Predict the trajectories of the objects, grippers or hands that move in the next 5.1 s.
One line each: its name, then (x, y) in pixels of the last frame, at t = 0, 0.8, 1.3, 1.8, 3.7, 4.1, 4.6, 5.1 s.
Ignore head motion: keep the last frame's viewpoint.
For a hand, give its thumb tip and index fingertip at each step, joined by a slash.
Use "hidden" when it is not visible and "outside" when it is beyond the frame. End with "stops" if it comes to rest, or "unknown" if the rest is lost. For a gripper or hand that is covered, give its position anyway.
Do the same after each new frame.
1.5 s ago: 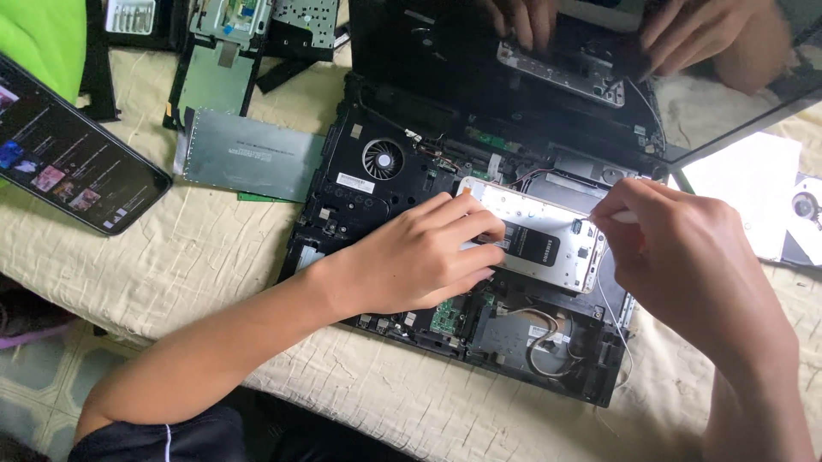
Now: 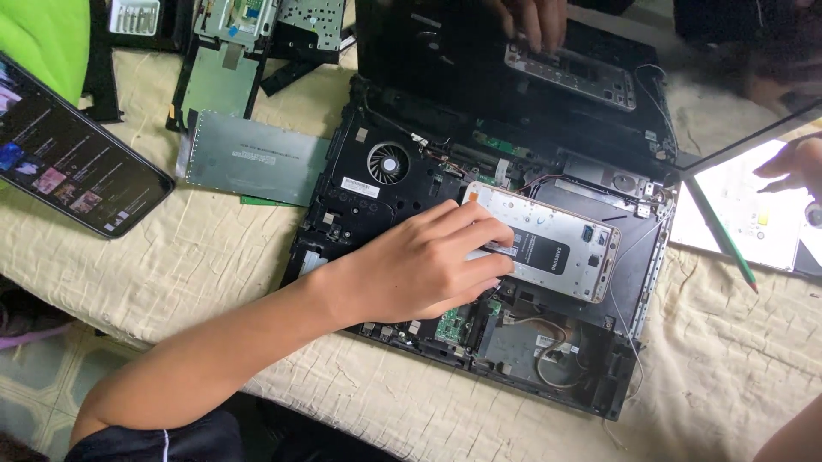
white precision screwdriver: hidden (782, 177) (792, 181) (776, 173) (767, 181) (701, 183) (650, 178) (653, 173)
left hand: (486, 277)/(497, 269) (492, 233)/(515, 211) (404, 155)/(417, 119) (131, 111)/outside unknown

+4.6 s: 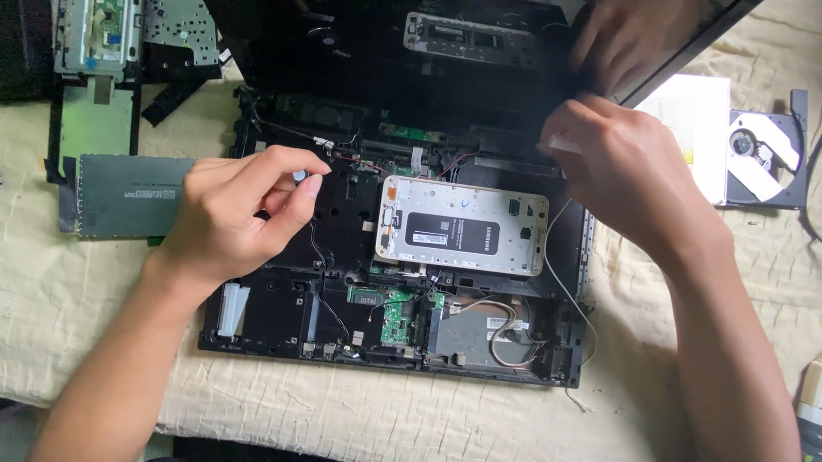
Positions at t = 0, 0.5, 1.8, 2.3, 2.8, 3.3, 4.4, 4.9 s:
white precision screwdriver: (565, 144) (560, 140) (600, 277) outside (740, 208) (687, 201) (680, 200) (732, 84)
left hand: (313, 176)/(318, 176) (385, 161)/(416, 196) (492, 4)/(511, 24) outside outside outside unknown
right hand: (577, 156)/(552, 145) (572, 157)/(549, 147) (646, 55)/outside unknown

